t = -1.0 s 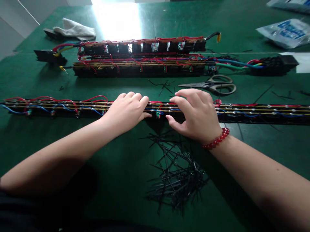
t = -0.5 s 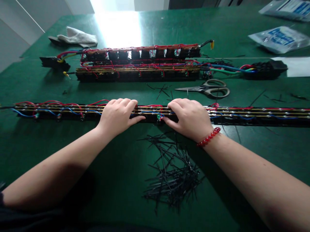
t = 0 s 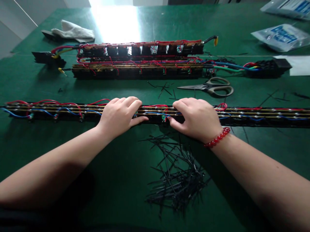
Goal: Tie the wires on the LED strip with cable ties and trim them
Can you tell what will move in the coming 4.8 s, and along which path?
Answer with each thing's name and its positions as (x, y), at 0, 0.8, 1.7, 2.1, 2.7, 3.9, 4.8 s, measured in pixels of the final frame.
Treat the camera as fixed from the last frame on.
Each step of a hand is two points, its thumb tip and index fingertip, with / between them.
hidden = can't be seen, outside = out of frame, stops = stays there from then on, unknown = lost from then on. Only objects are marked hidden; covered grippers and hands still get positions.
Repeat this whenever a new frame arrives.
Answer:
black cable tie: hidden hidden hidden (158, 138) (158, 125) (164, 119) (162, 121)
left hand: (145, 116)/(138, 107) (147, 118)/(140, 109) (153, 136)/(149, 136) (156, 135)/(152, 134) (152, 127)/(150, 125) stops
right hand: (170, 116)/(174, 109) (171, 116)/(174, 110) (171, 116)/(174, 109) (171, 116)/(174, 109) (164, 127)/(163, 122) (181, 115)/(181, 111) (171, 121)/(168, 122)

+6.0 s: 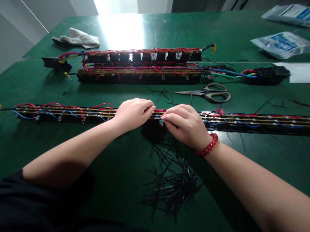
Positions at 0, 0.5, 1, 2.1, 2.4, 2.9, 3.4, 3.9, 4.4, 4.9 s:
black cable tie: (159, 113) (159, 114) (162, 112) (162, 114) (162, 113) (162, 113) (166, 112) (169, 111) stops
left hand: (154, 107)/(152, 110) (148, 105)/(153, 106) (154, 108)/(161, 105) (159, 110)/(154, 110) (158, 111)/(157, 108) (155, 112)/(162, 94) (159, 115)/(166, 108) stops
right hand: (165, 120)/(163, 121) (165, 120)/(164, 121) (166, 117)/(165, 119) (166, 118)/(163, 119) (164, 118)/(162, 118) (166, 116)/(162, 118) (168, 115)/(164, 115) (171, 112)/(171, 114) stops

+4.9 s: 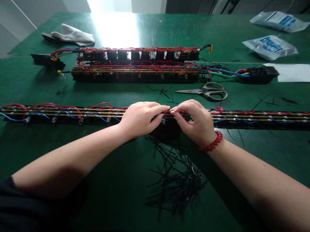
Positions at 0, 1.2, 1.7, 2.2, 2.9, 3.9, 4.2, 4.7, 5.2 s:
left hand: (162, 114)/(169, 109) (162, 121)/(171, 108) (165, 120)/(169, 110) (165, 121)/(172, 110) (163, 118)/(169, 111) stops

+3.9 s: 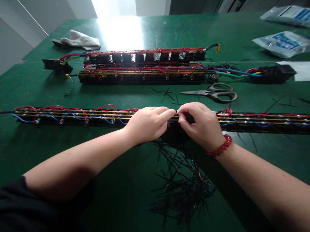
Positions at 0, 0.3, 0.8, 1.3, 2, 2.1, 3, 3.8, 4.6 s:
left hand: (166, 120)/(173, 114) (166, 120)/(172, 114) (165, 120)/(173, 114) (166, 120)/(174, 113) (164, 120)/(174, 107) (164, 120)/(173, 110) (164, 120)/(172, 113) stops

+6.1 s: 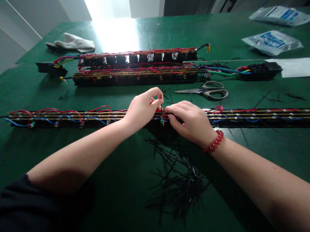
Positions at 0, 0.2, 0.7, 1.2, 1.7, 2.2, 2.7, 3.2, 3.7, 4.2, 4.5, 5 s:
black cable tie: hidden hidden hidden hidden hidden hidden (156, 139) (159, 129) stops
left hand: (161, 100)/(162, 102) (162, 102)/(162, 103) (161, 103)/(159, 105) (161, 107)/(164, 101) (156, 124)/(160, 125) (153, 134)/(158, 133) (152, 134)/(155, 136) (148, 129)/(155, 131) (151, 129)/(155, 130) (149, 131)/(154, 131) (150, 132)/(154, 132) (154, 133)/(160, 126)
right hand: (169, 115)/(163, 112) (169, 115)/(163, 111) (169, 115)/(163, 111) (169, 115)/(164, 111) (169, 115)/(163, 112) (169, 115)/(164, 112) (169, 115)/(163, 112) (167, 126)/(162, 127) (160, 134)/(161, 132) (162, 133)/(161, 132) (161, 134)/(161, 133) (163, 131)/(163, 133)

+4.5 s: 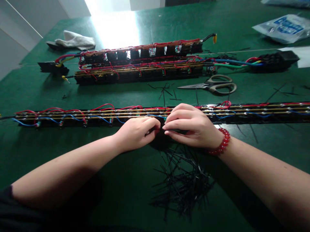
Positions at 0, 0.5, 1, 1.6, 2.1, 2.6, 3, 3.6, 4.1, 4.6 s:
black cable tie: (162, 129) (164, 127) (168, 129) (163, 129) (160, 125) (164, 123) (166, 122) (167, 112) (168, 110) (169, 110)
left hand: (154, 129)/(158, 129) (157, 131)/(164, 124) (158, 136)/(169, 130) (154, 130)/(159, 130) (145, 121)/(150, 125) (155, 132)/(158, 133) (156, 133)/(161, 132) (154, 120)/(156, 115) (151, 117)/(157, 116) (150, 116)/(157, 116)
right hand: (165, 131)/(164, 131) (167, 128)/(167, 131) (167, 132)/(168, 132) (166, 128)/(169, 128) (170, 127)/(171, 126) (173, 115)/(170, 116) (173, 114)/(171, 115) (176, 106)/(176, 105) (183, 99)/(182, 100) (183, 101)/(180, 102)

